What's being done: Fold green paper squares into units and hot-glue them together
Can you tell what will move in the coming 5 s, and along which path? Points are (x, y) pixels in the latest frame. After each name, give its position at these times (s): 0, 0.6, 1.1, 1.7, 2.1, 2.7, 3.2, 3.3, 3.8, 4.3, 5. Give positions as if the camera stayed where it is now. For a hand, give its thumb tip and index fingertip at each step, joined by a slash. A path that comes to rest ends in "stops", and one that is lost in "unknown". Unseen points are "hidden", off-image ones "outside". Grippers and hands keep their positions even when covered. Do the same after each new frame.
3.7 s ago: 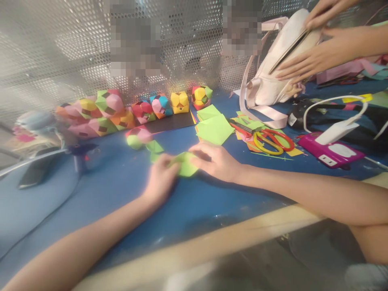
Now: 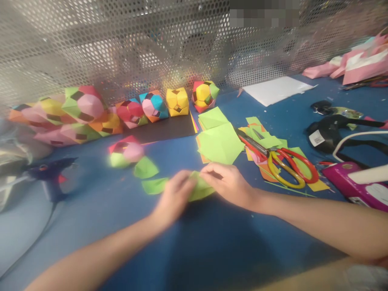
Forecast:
green folded paper square: (200, 187) (199, 187) (195, 183) (197, 185) (197, 186) (202, 193) (191, 177) (192, 179) (196, 183) (197, 184) (199, 187)
left hand: (195, 178)/(199, 181) (197, 185)/(199, 182) (192, 179)/(192, 178) (196, 179)/(197, 181) (198, 180)/(199, 181) (197, 186)/(201, 189) (189, 173)/(189, 171) (188, 173)/(188, 171) (196, 176)/(196, 171) (193, 174)/(197, 170) (194, 177)/(198, 177)
right hand: (202, 174)/(201, 179) (203, 178)/(204, 184) (201, 176)/(206, 183) (202, 176)/(204, 183) (203, 178)/(206, 186) (201, 182)/(201, 188) (199, 178)/(201, 174) (201, 174)/(205, 177) (201, 173)/(203, 175) (201, 175)/(204, 181) (202, 174)/(203, 180)

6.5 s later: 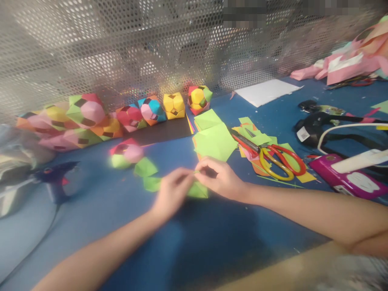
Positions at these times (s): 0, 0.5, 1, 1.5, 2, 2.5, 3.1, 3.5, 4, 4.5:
green folded paper square: (198, 188) (195, 183) (196, 186) (197, 190) (200, 189) (197, 183) (181, 142) (181, 148) stops
left hand: (194, 176)/(197, 179) (189, 173)/(192, 176) (190, 174)/(194, 178) (193, 175)/(194, 181) (197, 178)/(198, 176) (193, 176)/(195, 173) (214, 237)/(224, 230) (174, 222)/(187, 216) (162, 232)/(168, 226) (169, 231)/(171, 236)
right hand: (197, 174)/(199, 177) (198, 171)/(199, 174) (197, 173)/(200, 177) (197, 176)/(200, 178) (201, 172)/(203, 177) (197, 170)/(198, 174) (187, 130)/(184, 134) (170, 129)/(167, 134) (160, 227)/(169, 221) (167, 237)/(179, 233)

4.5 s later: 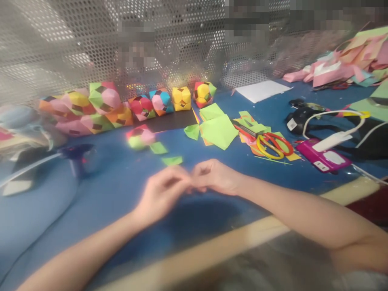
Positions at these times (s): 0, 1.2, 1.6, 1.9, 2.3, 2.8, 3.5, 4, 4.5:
left hand: (190, 184)/(191, 188) (187, 182)/(190, 184) (186, 183)/(188, 189) (184, 174)/(184, 180) (192, 175)/(192, 182) (195, 182)/(198, 185) (201, 190)/(201, 189) (173, 164)/(180, 166) (169, 163)/(170, 163)
right hand: (190, 186)/(197, 188) (188, 180)/(195, 182) (189, 183)/(196, 184) (194, 182)/(196, 184) (190, 178)/(186, 177) (193, 171)/(192, 176) (274, 124)/(269, 120) (268, 108)/(262, 120) (209, 148)/(206, 150)

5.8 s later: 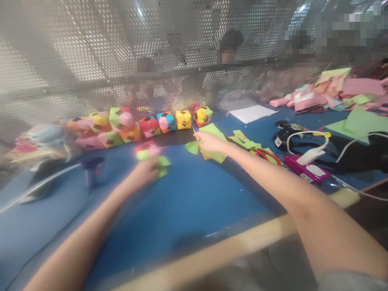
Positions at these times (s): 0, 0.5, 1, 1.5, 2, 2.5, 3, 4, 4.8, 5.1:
green folded paper square: (193, 147) (192, 152) (190, 160) (190, 173) (193, 184) (191, 186) (190, 185) (189, 180) (195, 165) (200, 161)
green folded paper unit: (162, 171) (153, 172) (169, 180) (186, 185) (194, 193) (192, 193) (190, 190) (189, 188) (186, 185) (187, 185)
left hand: (157, 171)/(161, 173) (152, 168)/(157, 163) (164, 175)/(165, 176) (184, 171)/(187, 172) (191, 183)/(193, 185) (189, 180)/(189, 183) (185, 175)/(188, 178) (186, 181)/(186, 182) (181, 169)/(181, 167) (187, 185)/(182, 183)
right hand: (202, 144)/(192, 137) (197, 150)/(189, 146) (196, 162)/(190, 159) (189, 177)/(185, 171) (193, 174)/(191, 180) (194, 176)/(193, 183) (193, 174)/(193, 180) (193, 182)/(196, 186) (200, 161)/(202, 164) (205, 157)/(208, 161)

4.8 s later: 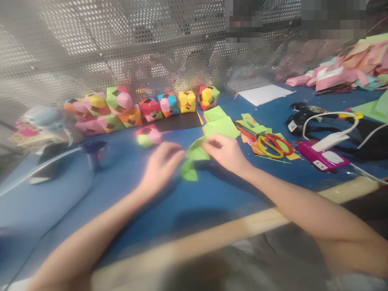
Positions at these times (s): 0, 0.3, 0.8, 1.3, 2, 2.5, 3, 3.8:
green folded paper square: (198, 150) (203, 146) (198, 154) (198, 158) (198, 158) (188, 148) (186, 151) (200, 162)
green folded paper unit: (189, 171) (189, 171) (188, 169) (184, 163) (214, 137) (211, 140) (213, 136) (201, 154)
left hand: (183, 154)/(182, 152) (189, 171)/(184, 168) (182, 165)/(185, 164) (183, 162)/(182, 159) (191, 155)/(190, 151) (182, 146)/(180, 148) (183, 151)/(184, 145) (195, 157)/(199, 152)
right hand: (203, 146)/(205, 149) (209, 142)/(212, 146) (203, 151)/(205, 152) (198, 152)/(200, 156) (213, 136)/(228, 139) (209, 138)/(221, 142) (213, 136)/(225, 141) (198, 152)/(201, 155)

